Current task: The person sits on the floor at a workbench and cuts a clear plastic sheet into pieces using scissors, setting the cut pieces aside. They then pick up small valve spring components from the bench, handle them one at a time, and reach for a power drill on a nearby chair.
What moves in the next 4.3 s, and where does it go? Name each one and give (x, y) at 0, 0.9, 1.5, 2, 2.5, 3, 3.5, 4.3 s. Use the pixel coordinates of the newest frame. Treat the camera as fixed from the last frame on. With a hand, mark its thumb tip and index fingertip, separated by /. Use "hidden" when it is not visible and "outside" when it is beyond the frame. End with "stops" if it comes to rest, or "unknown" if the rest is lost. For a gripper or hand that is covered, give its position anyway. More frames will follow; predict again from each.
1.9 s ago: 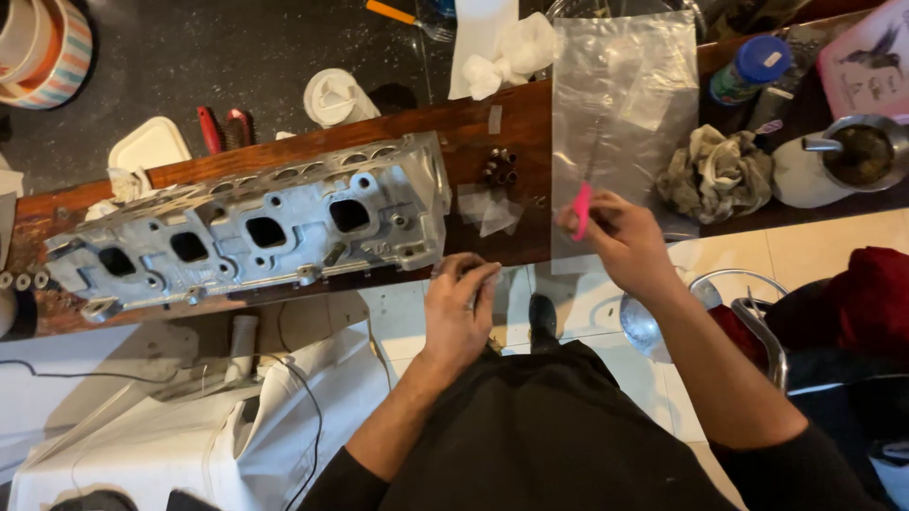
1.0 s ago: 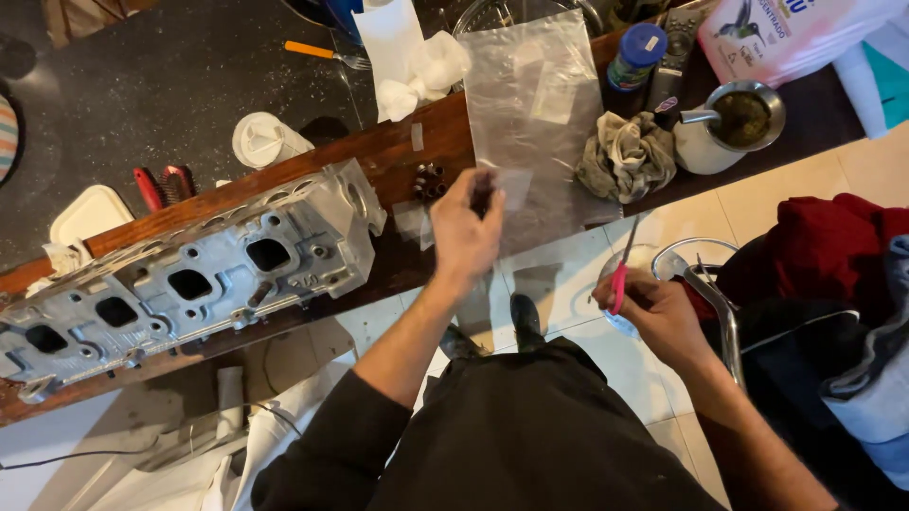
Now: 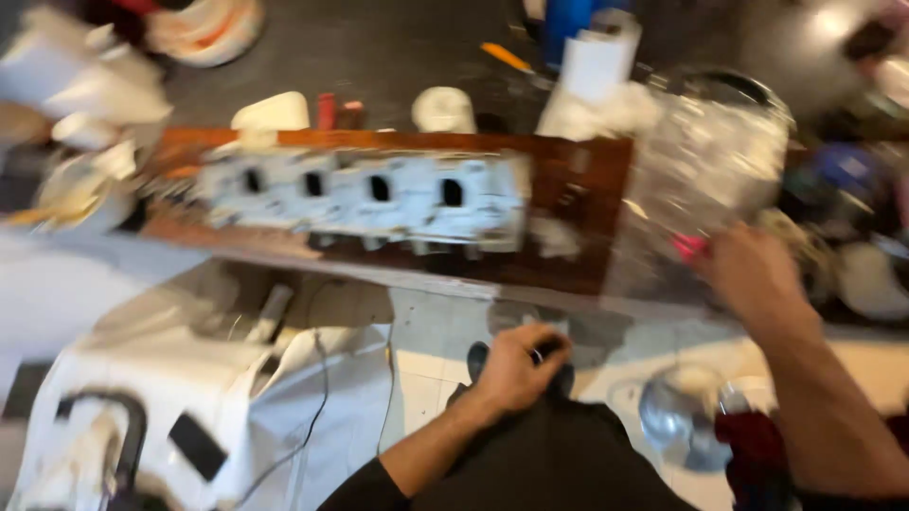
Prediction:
small clear plastic piece: (555, 282) (469, 346) hidden hidden hidden hidden hidden hidden
dark valve spring with retainer: hidden (59, 224) (56, 195) (53, 172) (214, 278) (253, 256) (270, 249) (287, 239)
left hand: (563, 354)/(564, 345) (330, 343)/(321, 317) (186, 170)/(188, 171) (135, 172)/(118, 161) (290, 277)/(274, 265) (307, 249)/(301, 244) (316, 240)/(313, 241) (328, 238)/(320, 235)
right hand: (700, 267)/(714, 265) (482, 338)/(483, 334) (514, 366)/(517, 354) (409, 371)/(417, 368) (381, 158)/(384, 145) (312, 138)/(315, 142) (330, 151)/(333, 150) (325, 154)/(327, 153)

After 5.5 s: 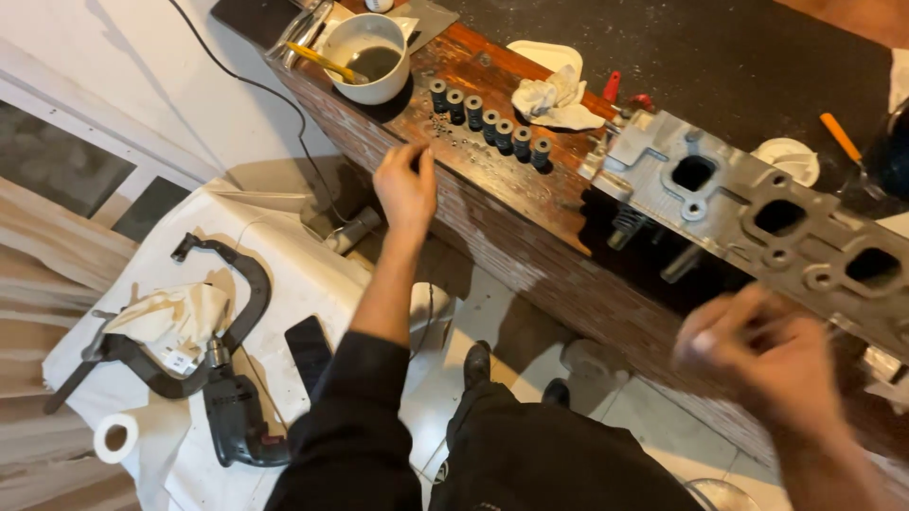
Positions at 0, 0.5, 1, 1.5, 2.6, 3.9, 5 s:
small clear plastic piece: hidden hidden (550, 382) (546, 308) hidden hidden hidden
tiny metal valve keeper: hidden hidden hidden hidden (633, 343) (622, 253) hidden
left hand: (428, 153)/(426, 147) (436, 126)/(437, 118) (429, 129)/(428, 127) (521, 272)/(524, 263) (632, 352)/(636, 342) (621, 255)/(620, 250) (618, 244)/(626, 239)
right hand: (711, 331)/(721, 347) (595, 403)/(593, 396) (563, 382)/(561, 379) (554, 320)/(547, 317) (630, 354)/(632, 340) (644, 293)/(643, 287) (631, 246)/(636, 250)

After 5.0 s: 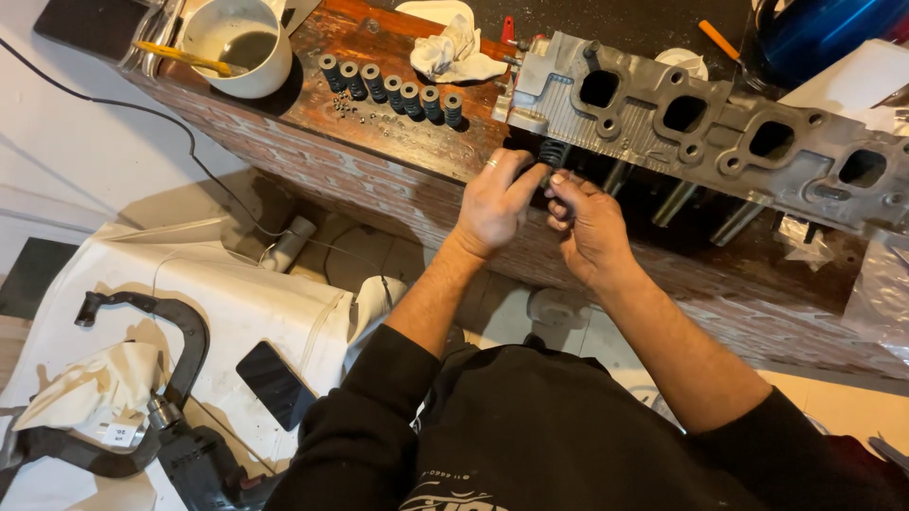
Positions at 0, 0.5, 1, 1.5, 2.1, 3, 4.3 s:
left hand: (537, 175)/(545, 168) (545, 172)/(549, 168) (547, 166)/(541, 165) (550, 171)/(540, 165) (547, 177)/(540, 168) (541, 206)/(541, 198) (551, 205)/(548, 197)
right hand: (553, 176)/(560, 178) (556, 179)/(565, 186) (559, 181)/(563, 181) (558, 182)/(563, 176) (565, 181)/(564, 183) (550, 196)/(549, 203) (559, 200)/(559, 192)

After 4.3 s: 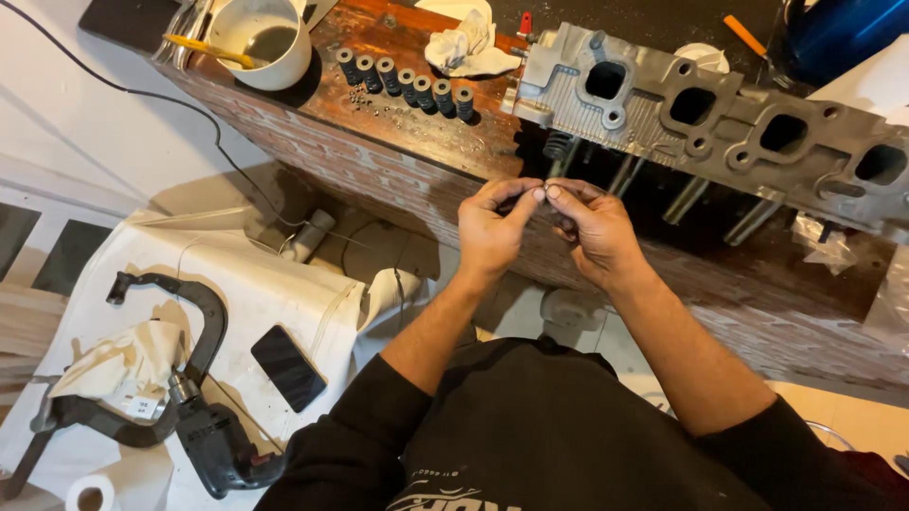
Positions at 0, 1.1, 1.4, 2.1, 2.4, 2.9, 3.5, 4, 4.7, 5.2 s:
dark valve spring with retainer: (557, 146) (558, 150) (556, 151) (555, 151) (555, 156) (552, 158) stops
tiny metal valve keeper: (544, 187) (554, 167) hidden hidden hidden hidden hidden hidden hidden hidden
left hand: (540, 195)/(538, 187) (548, 167)/(547, 176) (549, 165)/(546, 176) (551, 166)/(544, 176) (548, 163)/(540, 160) (545, 172)/(544, 163) (543, 174)/(541, 166) stops
right hand: (551, 191)/(552, 183) (559, 170)/(560, 183) (556, 166)/(559, 189) (559, 168)/(558, 175) (555, 193)/(560, 186) (580, 108)/(628, 55) (579, 112)/(611, 58) (572, 110)/(605, 76) (573, 112)/(599, 65) (577, 112)/(605, 65)

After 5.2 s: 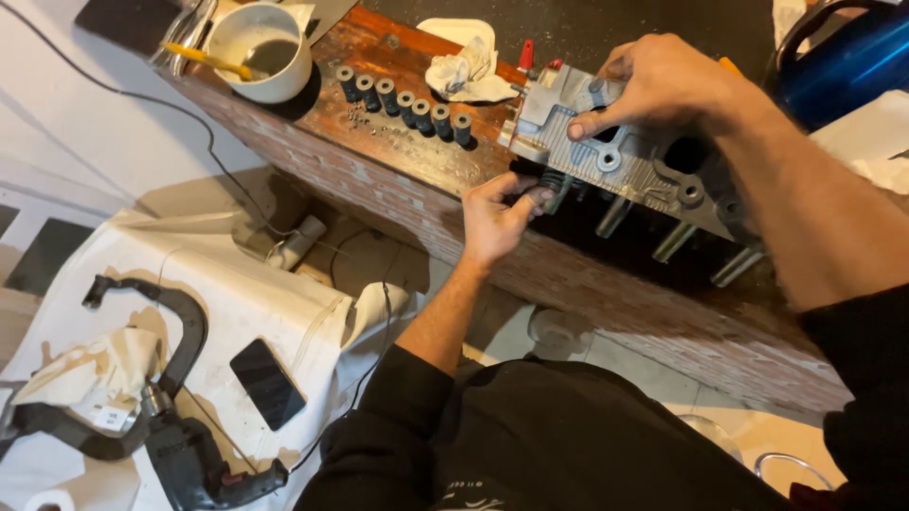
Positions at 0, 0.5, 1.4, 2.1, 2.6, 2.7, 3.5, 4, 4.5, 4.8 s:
small clear plastic piece: hidden hidden hidden (510, 268) (505, 277) (490, 298) (437, 316) (428, 316) (422, 317) (400, 319)
crumpled cream cloth: (94, 369) (94, 369) (94, 369) (94, 369) (94, 369) (94, 369) outside outside stops
black power drill: (185, 458) (185, 458) (185, 458) (185, 458) (185, 458) (185, 458) (185, 458) (185, 458) (185, 458) (156, 421)
left hand: (544, 196)/(540, 186) (543, 195)/(540, 187) (495, 264)/(509, 275) (220, 443)/(206, 471) (163, 356)/(144, 350) (176, 351)/(140, 343) (28, 325)/(29, 318) (132, 359)/(92, 370) (185, 369)/(131, 372) (207, 400)/(132, 392)
right hand: (585, 135)/(615, 88) (580, 132)/(612, 88) (702, 211)/(663, 178) (523, 265)/(518, 258) (521, 278)/(522, 269) (501, 294)/(503, 284) (447, 318)/(447, 306) (435, 316)/(436, 307) (431, 317)/(430, 309) (409, 319)/(410, 313)

